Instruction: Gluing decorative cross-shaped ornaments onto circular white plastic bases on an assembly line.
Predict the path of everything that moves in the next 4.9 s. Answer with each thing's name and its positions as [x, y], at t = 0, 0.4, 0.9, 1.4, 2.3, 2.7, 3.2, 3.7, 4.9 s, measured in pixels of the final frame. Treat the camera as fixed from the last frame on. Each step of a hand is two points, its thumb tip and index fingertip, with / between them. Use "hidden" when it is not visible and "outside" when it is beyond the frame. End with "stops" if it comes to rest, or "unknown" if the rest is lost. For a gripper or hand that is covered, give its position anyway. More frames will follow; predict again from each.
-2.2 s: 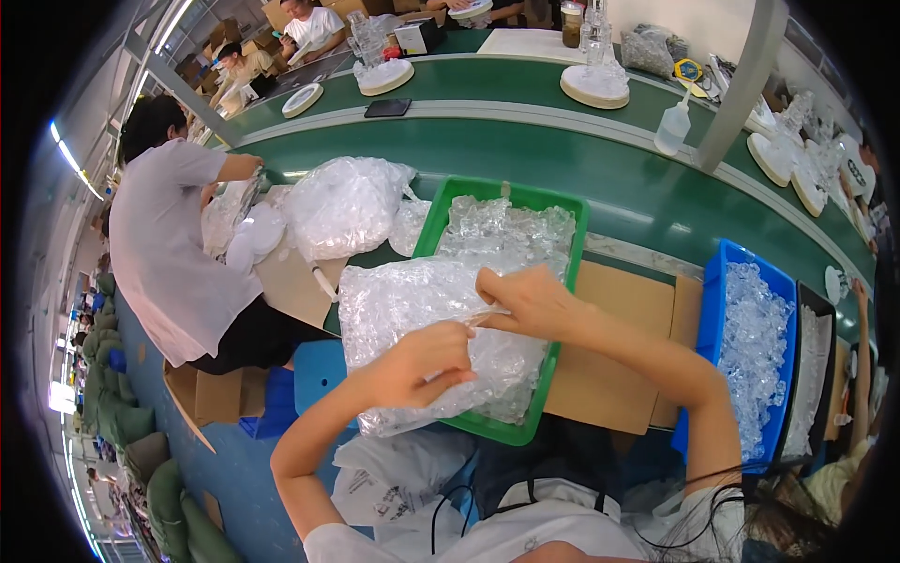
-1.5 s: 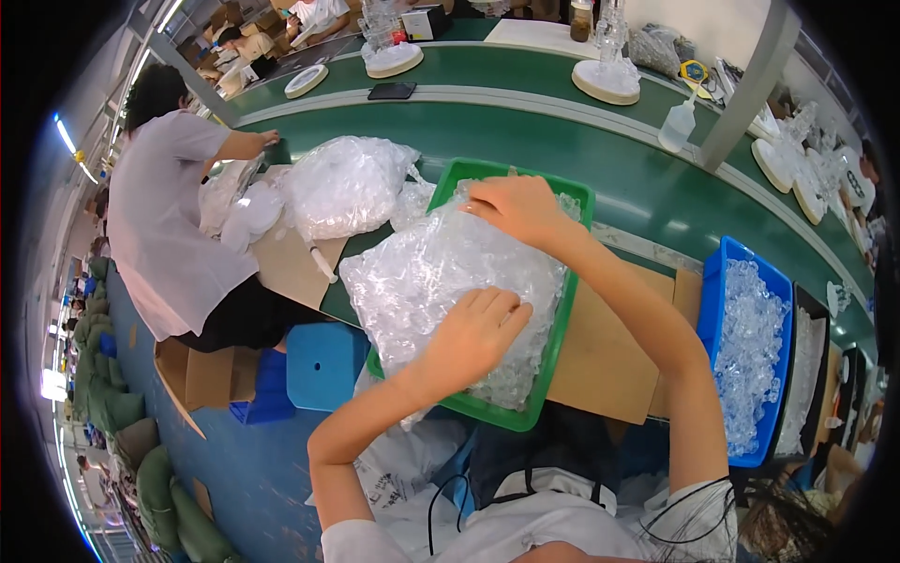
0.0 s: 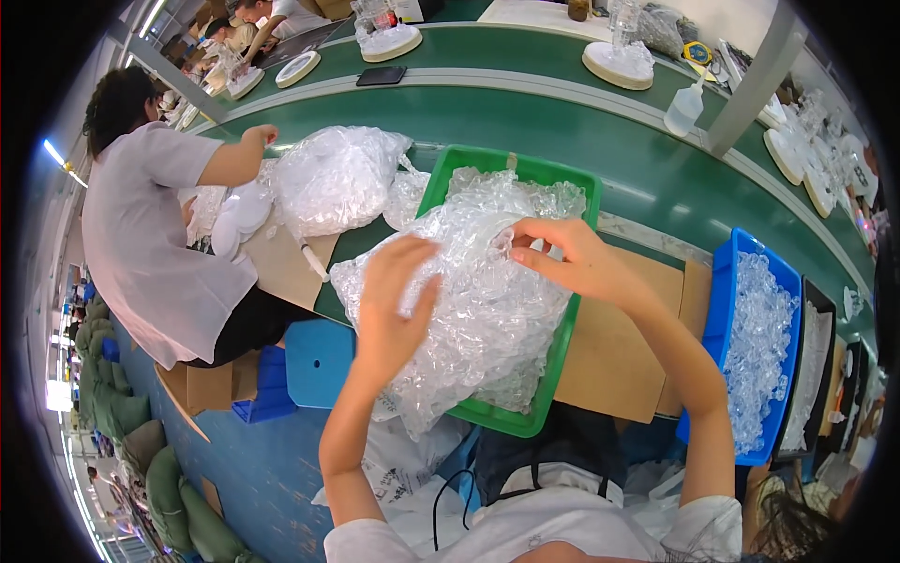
clear plastic bag of transparent ornaments: [453, 303] [454, 292] [410, 249] [424, 254] [441, 260] [460, 271] [462, 266] [450, 268] [462, 267]
left hand: [427, 282]/[427, 253] [343, 277]/[370, 267] [313, 251]/[292, 232] [384, 304]/[320, 277] [435, 297]/[372, 269] [500, 300]/[498, 274] [388, 294]/[369, 250] [382, 232]/[404, 221] [437, 179]/[431, 155]
right hand: [519, 259]/[512, 245] [527, 244]/[529, 201] [486, 203]/[486, 156] [516, 228]/[501, 169] [516, 266]/[524, 271] [521, 243]/[537, 253] [536, 252]/[538, 254] [496, 185]/[481, 191] [487, 174]/[481, 153]

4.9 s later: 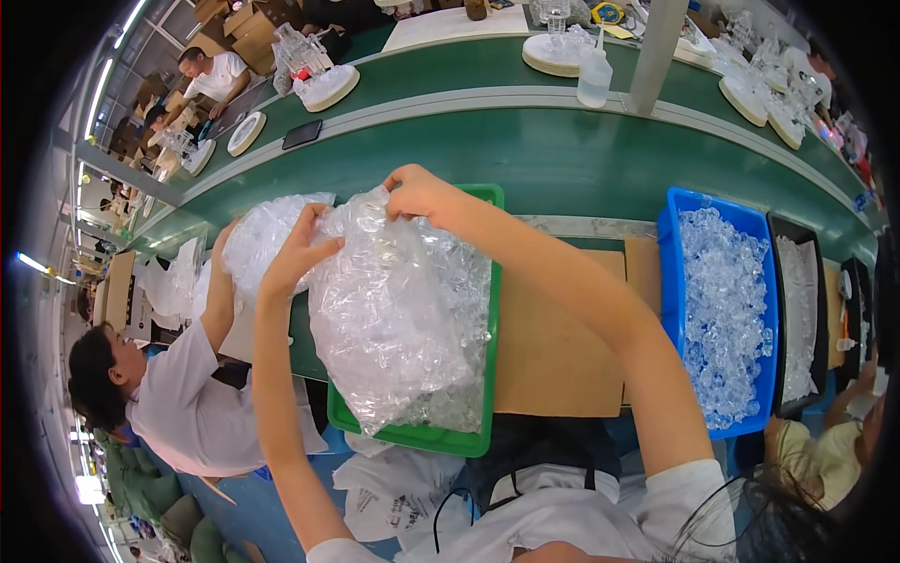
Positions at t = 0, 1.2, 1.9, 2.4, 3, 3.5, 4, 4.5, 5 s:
clear plastic bag of transparent ornaments: [387, 310] [403, 313] [400, 315] [412, 330] [419, 328] [416, 327] [425, 328] [419, 325] [409, 328]
left hand: [341, 237]/[334, 214] [384, 237]/[381, 221] [339, 242]/[344, 225] [338, 310]/[346, 290] [349, 280]/[361, 270] [366, 257]/[378, 230] [372, 254]/[361, 245] [364, 380]/[342, 337] [360, 392]/[329, 359]
right hand: [387, 217]/[381, 197] [407, 212]/[404, 203] [411, 224]/[408, 203] [359, 234]/[377, 229] [362, 242]/[370, 237] [377, 241]/[360, 228] [379, 247]/[364, 228] [398, 238]/[394, 210] [398, 260]/[390, 221]

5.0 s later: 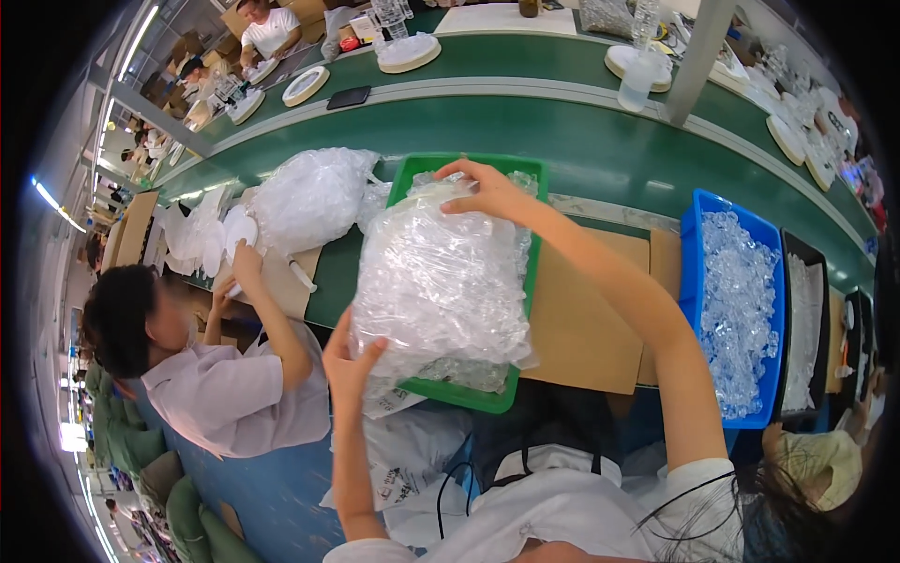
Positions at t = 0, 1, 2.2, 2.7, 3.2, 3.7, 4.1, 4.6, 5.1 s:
clear plastic bag of transparent ornaments: [443, 281] [420, 311] [418, 302] [408, 291] [397, 273] [407, 279] [410, 260] [419, 265] [411, 223]
left hand: [385, 340]/[355, 305] [357, 366]/[317, 320] [336, 296]/[322, 280] [351, 333]/[306, 269] [366, 297]/[333, 271] [386, 325]/[337, 277] [355, 251]/[312, 223] [378, 290]/[345, 244] [378, 244]/[349, 222]
right hand: [442, 214]/[437, 179] [448, 234]/[454, 206] [500, 272]/[475, 242] [469, 326]/[471, 276] [452, 266]/[444, 217] [461, 270]/[455, 241] [452, 216]/[450, 193] [472, 238]/[469, 199] [464, 191]/[453, 161]

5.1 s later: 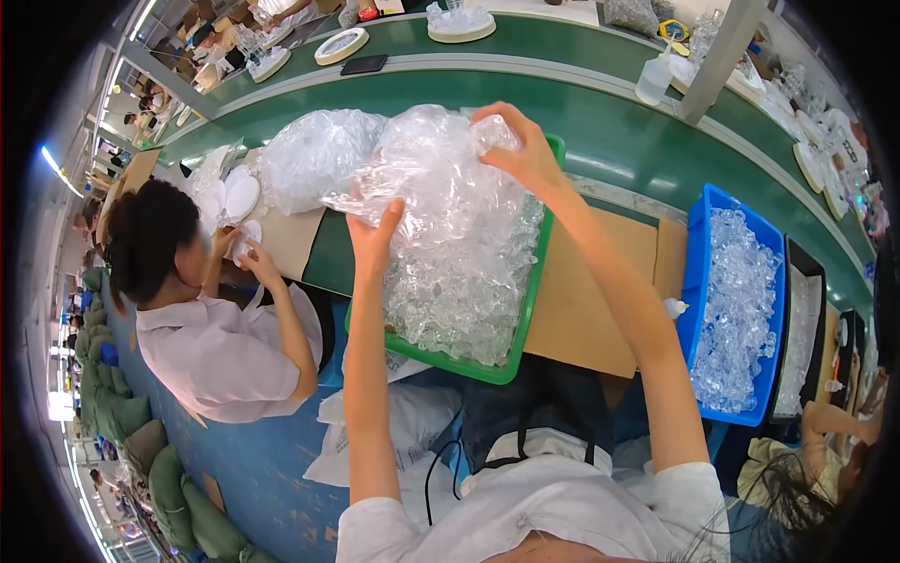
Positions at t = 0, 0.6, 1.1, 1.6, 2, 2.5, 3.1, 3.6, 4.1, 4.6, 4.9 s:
clear plastic bag of transparent ornaments: [429, 183] [419, 221] [437, 234] [442, 221] [449, 219] [440, 230] [451, 228] [451, 234] [451, 231] stops
left hand: [392, 202]/[362, 180] [365, 266]/[339, 222] [359, 246]/[357, 216] [369, 249]/[368, 210] [367, 225]/[371, 195] [380, 172]/[388, 160] [413, 154]/[420, 145] [431, 164]/[436, 163] [451, 180]/[453, 167] [467, 180]/[477, 154] [484, 206]/[480, 180]
right hand: [487, 155]/[478, 125] [455, 273]/[445, 226] [415, 153]/[431, 156] [430, 123]/[428, 135] [434, 138]/[435, 137] [442, 143]/[456, 152] [460, 128]/[460, 125] [475, 157]/[473, 156] [449, 133]/[449, 131] [493, 161]/[499, 167] [472, 145]/[478, 157]

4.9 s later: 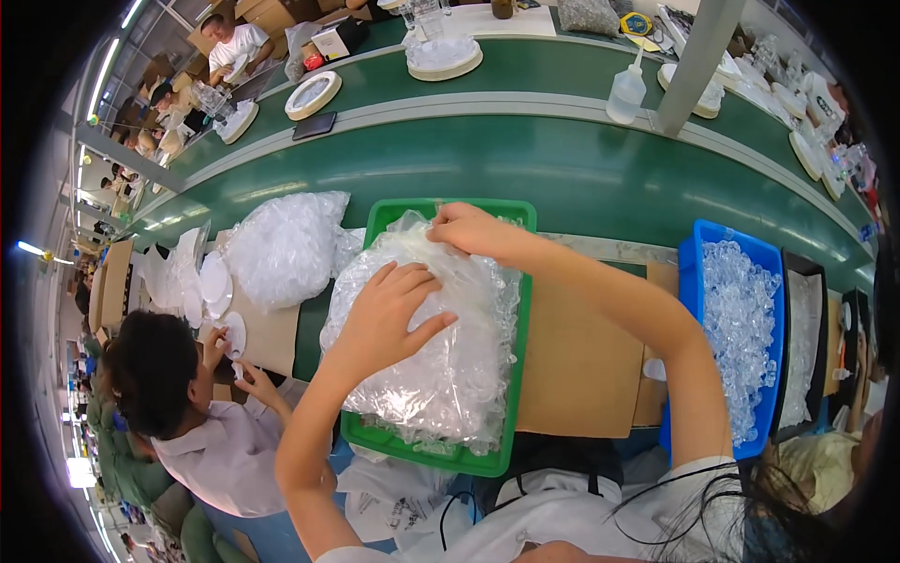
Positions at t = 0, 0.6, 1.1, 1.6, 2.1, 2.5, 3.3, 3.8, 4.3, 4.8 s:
clear plastic bag of transparent ornaments: [422, 338] [421, 344] [421, 342] [420, 347] [422, 337] [417, 332] [412, 321] [413, 326] [420, 320] [423, 321]
left hand: [448, 318]/[441, 286] [438, 288]/[425, 249] [429, 298]/[423, 279] [419, 328]/[422, 302] [409, 329]/[403, 286] [340, 370]/[323, 346] [284, 320]/[303, 321] [287, 333]/[321, 340] [357, 263]/[362, 243] [371, 249]/[373, 256]
right hand: [428, 236]/[438, 243] [446, 271]/[445, 249] [481, 287]/[466, 266] [502, 298]/[478, 278] [462, 271]/[443, 251] [435, 240]/[433, 233] [394, 213]/[396, 216] [396, 229]/[384, 224] [395, 223]/[397, 222] [394, 221]/[382, 214]

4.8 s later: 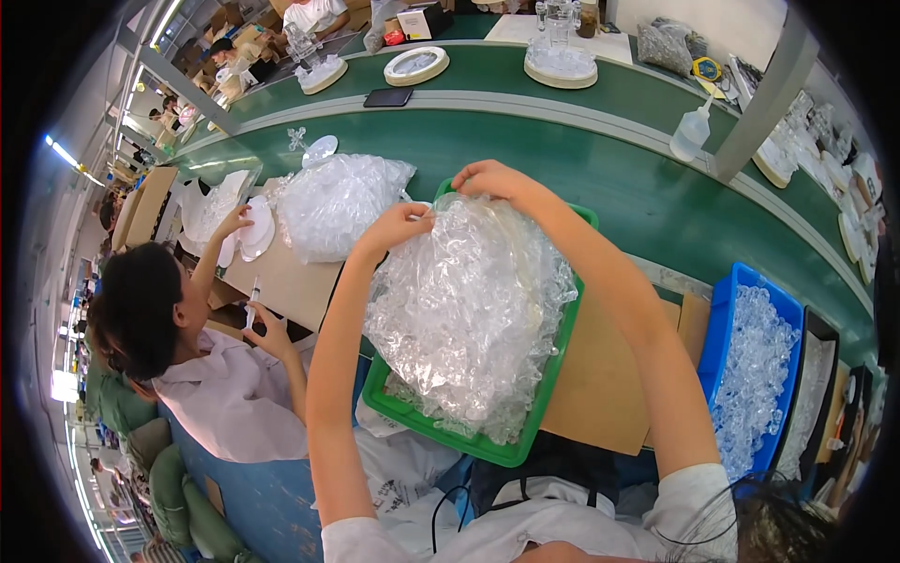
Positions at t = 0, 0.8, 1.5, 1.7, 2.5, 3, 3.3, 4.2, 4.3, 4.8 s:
clear plastic bag of transparent ornaments: [467, 303] [468, 324] [467, 315] [466, 315] [449, 317] [466, 320] [464, 315] stops
left hand: [432, 221]/[431, 230] [459, 231]/[451, 215] [420, 231]/[421, 234] [416, 244]/[422, 246] [338, 313]/[345, 315] [371, 275]/[375, 271] [390, 283]/[391, 265] [394, 320]/[379, 293] [403, 312]/[392, 283] [387, 326]/[384, 314]
right hand: [461, 200]/[449, 191] [460, 228]/[443, 213] [478, 187]/[465, 181] [479, 199]/[463, 192] [465, 224]/[473, 221] [462, 265]/[475, 234] [476, 256]/[485, 228] [495, 245]/[500, 218] [497, 246]/[502, 220] [493, 255]/[498, 226]

